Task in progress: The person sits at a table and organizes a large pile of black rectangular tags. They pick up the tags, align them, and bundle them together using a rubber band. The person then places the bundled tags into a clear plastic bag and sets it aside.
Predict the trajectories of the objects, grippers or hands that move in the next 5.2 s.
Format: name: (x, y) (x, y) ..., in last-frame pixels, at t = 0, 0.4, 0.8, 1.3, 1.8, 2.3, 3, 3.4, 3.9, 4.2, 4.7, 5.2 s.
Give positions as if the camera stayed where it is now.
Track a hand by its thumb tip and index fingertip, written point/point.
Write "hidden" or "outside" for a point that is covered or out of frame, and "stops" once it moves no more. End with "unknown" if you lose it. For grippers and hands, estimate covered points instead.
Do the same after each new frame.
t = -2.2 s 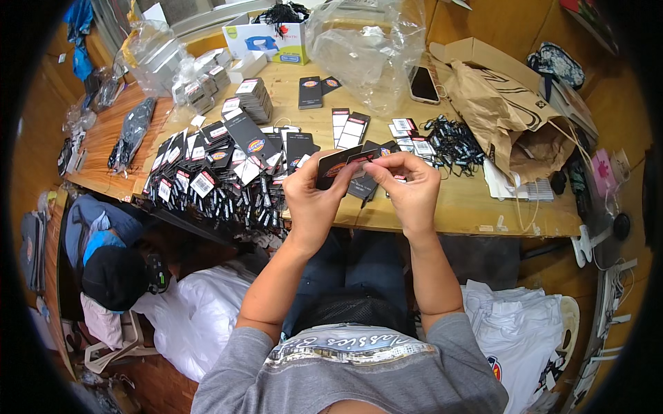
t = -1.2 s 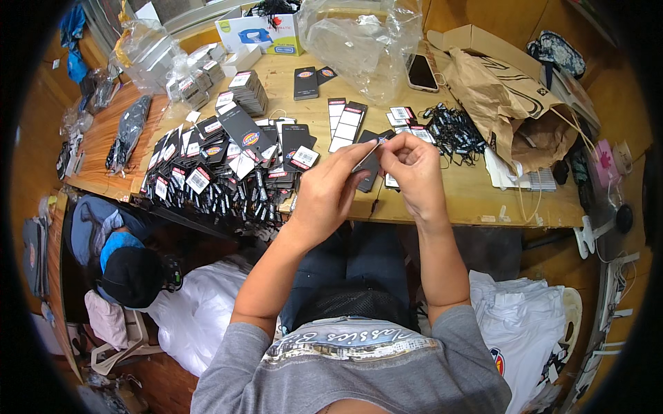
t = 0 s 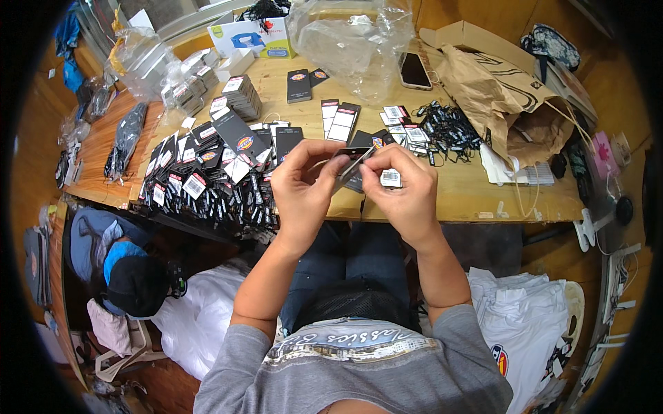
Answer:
black hang tag set with barcode label and string: (353, 159) (358, 163) (356, 164) (347, 177) (330, 155) (346, 202) (329, 189) (331, 190) (343, 200) (371, 259) (351, 256) (189, 144)
left hand: (342, 160)/(342, 144) (345, 168)/(347, 157) (343, 171)/(346, 159) (345, 160)/(345, 148) (290, 135)/(291, 141) (348, 161)/(356, 150) (362, 177)/(349, 151) (360, 181)/(353, 151) (367, 205)/(345, 153) (341, 227)/(356, 214) (349, 248)/(354, 235) (173, 139)/(191, 126)
right hand: (370, 167)/(377, 168) (369, 166)/(379, 167) (368, 168)/(376, 165) (361, 167)/(368, 161) (378, 181)/(370, 172) (392, 161)/(391, 155) (383, 154)/(385, 160) (381, 159)/(383, 166) (391, 162)/(391, 170) (339, 185)/(352, 184) (324, 194)/(334, 189) (250, 199)/(246, 198)

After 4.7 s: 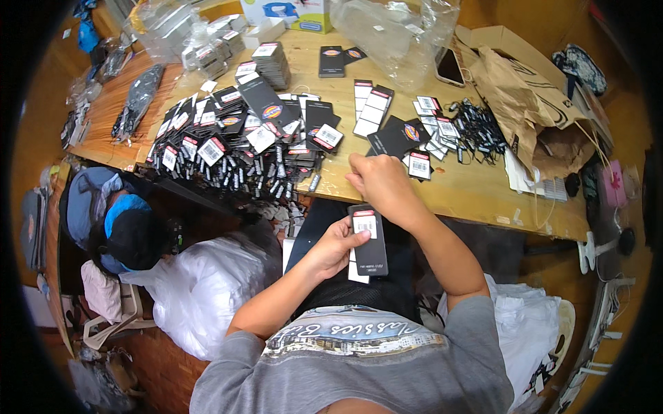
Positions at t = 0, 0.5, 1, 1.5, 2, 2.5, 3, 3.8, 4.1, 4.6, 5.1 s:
black hang tag set with barcode label and string: (368, 242) (213, 106) (232, 97) stops
black logo hang tag: (399, 137) (399, 137) (388, 141) (390, 107) (412, 103) (386, 113) (379, 123) (406, 167) (406, 168) (456, 170) (445, 177)
long white tag with red top: (373, 111) (373, 111) (377, 111) (375, 95) (386, 87) (382, 155) (380, 165) (407, 202) (407, 204) (440, 201) (427, 213)
small white barcode tag: (420, 166) (420, 166) (420, 166) (420, 166) (420, 166) (422, 166) (424, 158) (426, 149) (425, 147) (474, 151) (462, 154)
black string fastener: hidden hidden hidden hidden hidden hidden hidden (480, 134) (496, 96) (476, 110) (466, 116)
left hand: (369, 234)/(374, 221) (196, 97)/(218, 86) (364, 123)/(376, 85) (367, 100)/(367, 79) (378, 61)/(375, 58) (391, 80)/(390, 79) (385, 95)/(388, 91) (420, 144)/(419, 129) (417, 141)/(420, 131) (470, 147)/(472, 127) (456, 152)/(460, 147)
right hand: (351, 175)/(363, 172) (276, 170)/(271, 169) (401, 138)/(422, 123) (417, 93)/(418, 90) (429, 73)/(426, 68) (424, 167)/(428, 154) (424, 154)/(428, 143) (479, 138)/(484, 132) (498, 99)/(497, 91) (484, 115)/(474, 100) (483, 109)/(476, 99)

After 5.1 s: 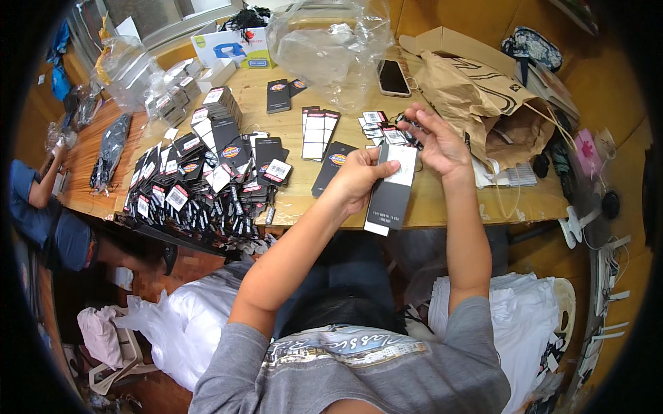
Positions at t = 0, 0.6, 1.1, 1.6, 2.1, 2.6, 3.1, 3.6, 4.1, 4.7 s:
black logo hang tag: (393, 189) (380, 189) (337, 222) (321, 230) (293, 196) (307, 196) (319, 193) (313, 191) (314, 197) (296, 196)
long white tag with red top: (376, 228) (364, 233) (324, 265) (317, 270) hidden hidden hidden hidden hidden (299, 212)
small white barcode tag: (401, 165) (385, 164) (340, 198) (322, 210) (309, 189) (318, 186) (328, 185) (323, 194) (325, 192) (324, 199)
black string fastener: (406, 125) (425, 138) (442, 150) (435, 138) (321, 218) (331, 219) (332, 216) (316, 213) stops
left hand: (399, 163)/(403, 157) (386, 159)/(393, 152) (339, 193)/(350, 179) (321, 206)/(325, 192) (309, 195)/(299, 177) (309, 199)/(309, 183) (307, 206)/(319, 185) (308, 203)/(301, 187) (307, 211)/(313, 186) (293, 203)/(286, 187)
right hand: (422, 114)/(414, 106) (396, 140)/(378, 136) (440, 137)/(438, 135) (463, 128)/(452, 126) (328, 188)/(327, 181) (331, 195)/(333, 193) (334, 187)/(336, 188) (332, 195)/(341, 195) (335, 192)/(344, 198) (329, 207)/(337, 208)

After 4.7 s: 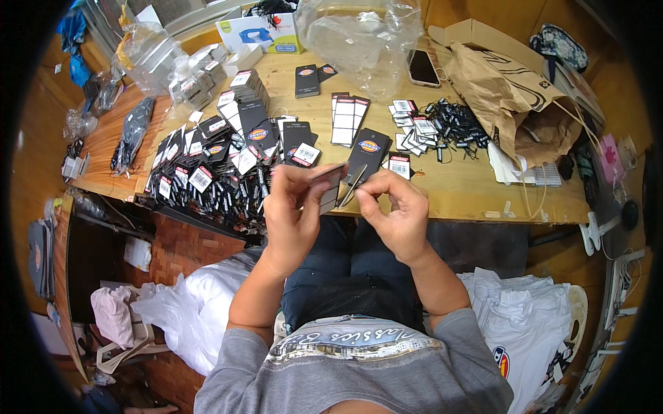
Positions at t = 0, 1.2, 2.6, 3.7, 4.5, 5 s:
black logo hang tag: (325, 180) (354, 206) (333, 247) hidden (238, 320) (175, 237)
long white tag with red top: (327, 197) hidden (337, 256) hidden hidden hidden
small white barcode tag: (354, 184) (360, 196) hidden hidden hidden (189, 230)
black string fastener: (347, 198) (352, 220) (357, 218) (323, 236) (249, 268) (208, 222)
left hand: (322, 187)/(315, 171) (353, 206)/(352, 198) (347, 219)/(329, 199) (288, 161)/(318, 149) (260, 287)/(278, 259) (170, 239)/(162, 224)
right hand: (359, 193)/(367, 194) (359, 209)/(366, 206) (369, 209)/(366, 205) (336, 233)/(338, 228) (254, 264)/(249, 254) (225, 221)/(217, 211)

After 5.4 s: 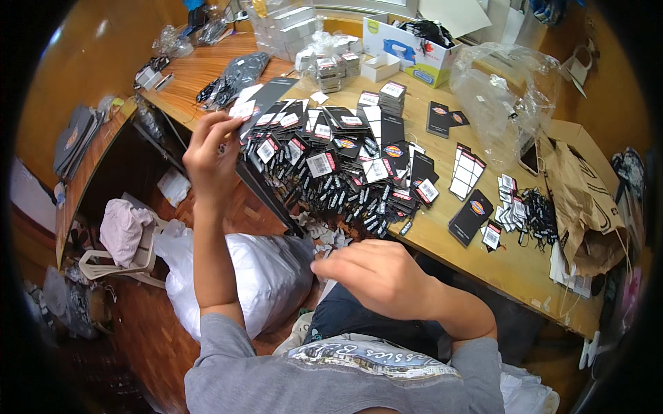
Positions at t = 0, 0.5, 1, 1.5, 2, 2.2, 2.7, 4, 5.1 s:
black logo tag set with string: (394, 142) (394, 142) (402, 150) (430, 171) (430, 171) (430, 171) (430, 171) (412, 172) (374, 155)
left hand: (236, 133)/(237, 120) (349, 118)/(343, 103) (384, 121)/(363, 91) (393, 126)/(395, 106) (353, 130)/(355, 121) (339, 151)/(344, 149) (321, 153)/(322, 144) (362, 175)/(359, 165) (329, 211)/(313, 191)
right hand: (339, 278)/(325, 267) (408, 143)/(406, 132) (408, 132)/(409, 128) (405, 92)/(404, 90) (373, 110)/(370, 103) (346, 227)/(340, 212) (361, 142)/(367, 135) (429, 189)/(403, 148) (417, 190)/(418, 173)

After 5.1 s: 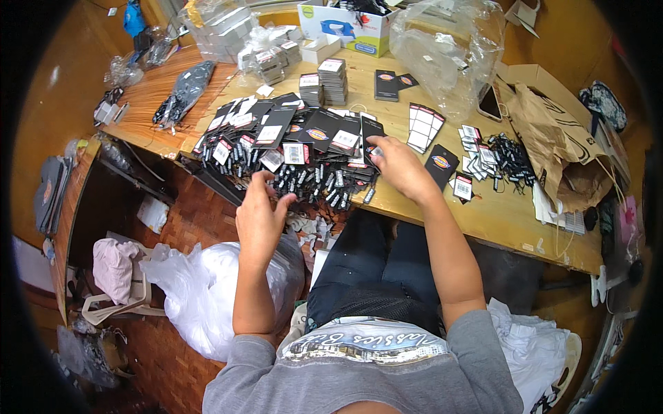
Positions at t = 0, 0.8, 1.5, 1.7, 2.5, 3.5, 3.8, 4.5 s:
left hand: (289, 197)/(269, 180) (274, 91)/(292, 87) (292, 115)/(297, 108) (293, 119)/(297, 112) (284, 92)/(281, 96) (220, 106)/(221, 108) (182, 180)/(190, 182) (196, 164)/(218, 156)
right hand: (375, 158)/(373, 141) (356, 149)/(362, 133) (295, 125)/(306, 124) (289, 122)/(294, 127) (294, 237)/(282, 230) (354, 252)/(358, 222) (328, 233)/(336, 215) (293, 210)/(295, 206)

